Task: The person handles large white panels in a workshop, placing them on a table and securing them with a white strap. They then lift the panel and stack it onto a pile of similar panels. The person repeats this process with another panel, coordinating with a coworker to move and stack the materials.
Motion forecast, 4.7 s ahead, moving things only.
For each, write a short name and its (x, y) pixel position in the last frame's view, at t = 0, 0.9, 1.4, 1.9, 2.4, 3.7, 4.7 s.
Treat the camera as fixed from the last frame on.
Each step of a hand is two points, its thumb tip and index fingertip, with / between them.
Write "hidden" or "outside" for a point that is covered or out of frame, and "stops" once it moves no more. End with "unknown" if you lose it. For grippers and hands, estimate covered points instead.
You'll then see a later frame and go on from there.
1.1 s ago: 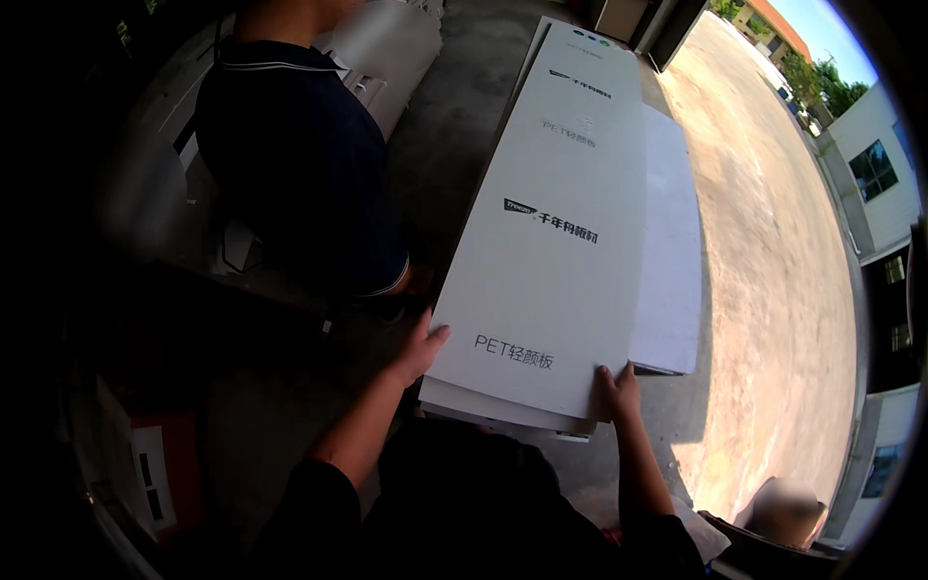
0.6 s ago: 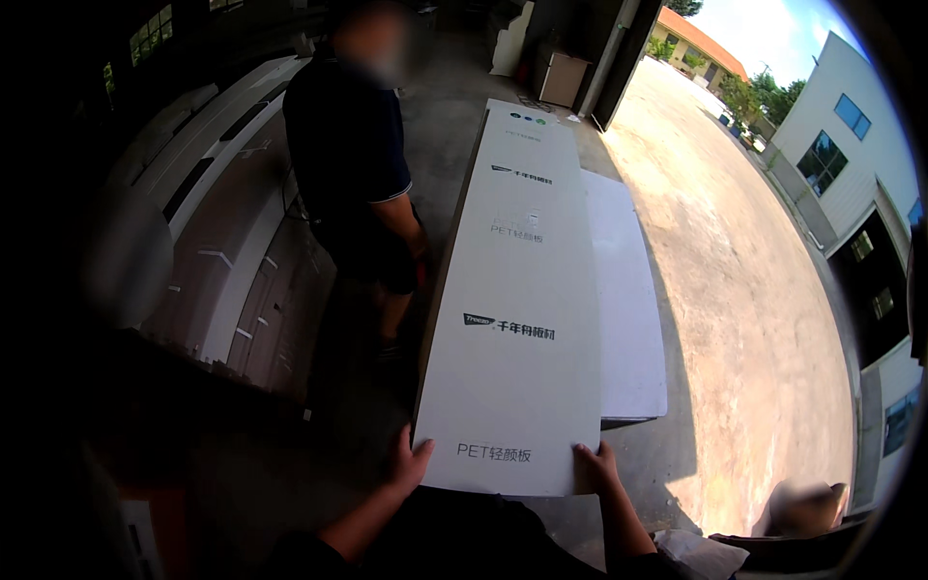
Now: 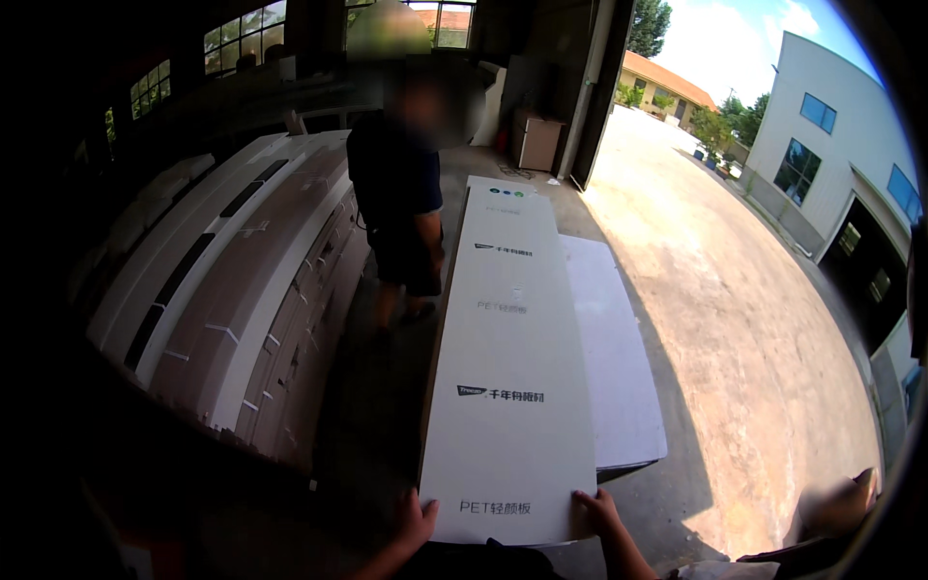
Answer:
white panel with printed PET logos: (505, 341) (506, 345) (503, 344) (509, 350) (543, 346) (560, 361) (614, 382)
plain white panel with hinge holes: hidden hidden hidden hidden (443, 346) (443, 346) (480, 370)
left hand: (436, 506)/(416, 490) (431, 499)/(420, 493) (428, 500)/(419, 501) (461, 523)/(429, 485) (491, 511)/(463, 473) (477, 511)/(487, 499) (398, 502)/(381, 487)
right hand: (576, 493)/(578, 493) (575, 496)/(575, 495) (570, 507)/(584, 499) (587, 503)/(588, 505) (636, 501)/(634, 493) (594, 533)/(577, 521) (632, 507)/(619, 502)

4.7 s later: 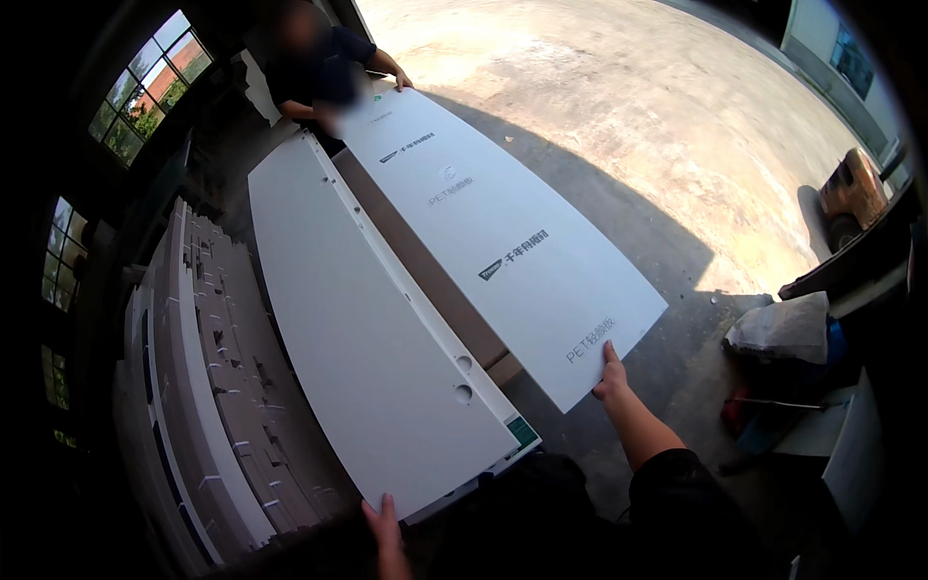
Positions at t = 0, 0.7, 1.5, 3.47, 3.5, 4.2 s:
white panel with printed PET logos: (490, 229) (489, 245) (449, 228) stops
plain white panel with hinge holes: (362, 326) (369, 334) (354, 315) (341, 343) (339, 343) (325, 335)
left hand: (386, 496)/(371, 492) (375, 503)/(381, 498) (395, 491)/(393, 483) (383, 502)/(398, 504) (381, 504)/(398, 506) (362, 508)/(371, 503)
right hand: (608, 340)/(593, 341) (585, 356)/(580, 364) (518, 424)/(526, 431) (482, 460)/(501, 455) (483, 460)/(501, 455) (478, 463)/(483, 466)

